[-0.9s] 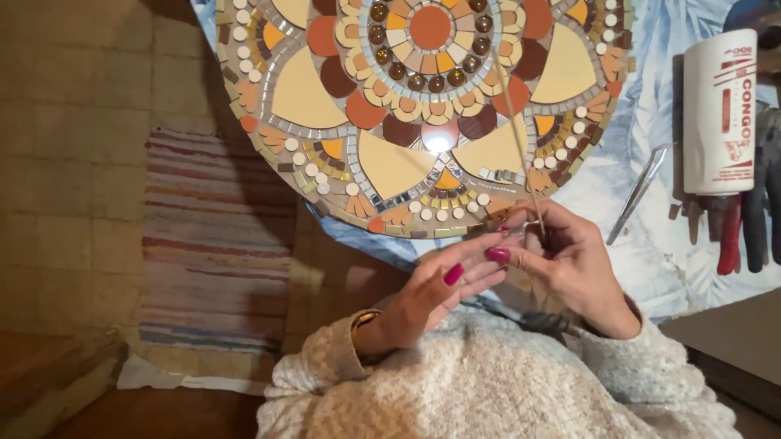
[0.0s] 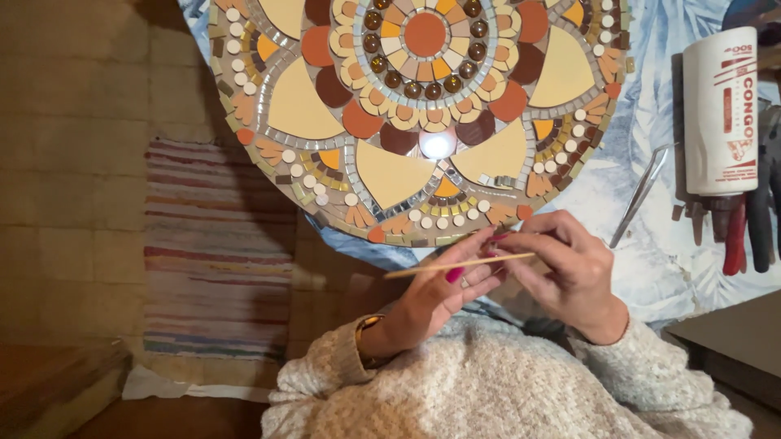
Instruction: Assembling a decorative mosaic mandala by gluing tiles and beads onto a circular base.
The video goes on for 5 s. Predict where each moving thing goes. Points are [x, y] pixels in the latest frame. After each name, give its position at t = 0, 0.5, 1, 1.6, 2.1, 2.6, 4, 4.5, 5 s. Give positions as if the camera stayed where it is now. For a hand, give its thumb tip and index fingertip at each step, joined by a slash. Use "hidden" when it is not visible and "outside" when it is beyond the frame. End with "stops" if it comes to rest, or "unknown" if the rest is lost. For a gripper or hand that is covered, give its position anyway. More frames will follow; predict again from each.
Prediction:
long thin wooden skewer: [460, 265] [441, 187] [481, 167] [615, 237] [616, 242] [612, 246] [607, 243] stops
left hand: [451, 277]/[490, 232] [473, 294]/[502, 273] [478, 292]/[500, 278] [508, 310]/[523, 303] [505, 304]/[526, 294] stops
right hand: [510, 254]/[510, 233] [494, 203]/[497, 187] [534, 185]/[532, 171] [573, 223]/[555, 212] [557, 218]/[542, 210] [551, 217]/[537, 210] [548, 219]/[534, 213] [544, 217]/[532, 213] [551, 220]/[535, 214]

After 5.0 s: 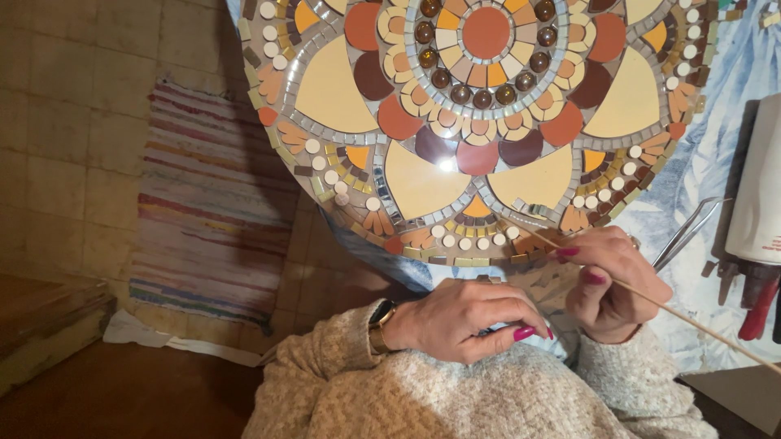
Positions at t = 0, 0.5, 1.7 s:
right hand: [591, 262]/[571, 247] [598, 258]/[578, 241] [608, 264]/[589, 246]

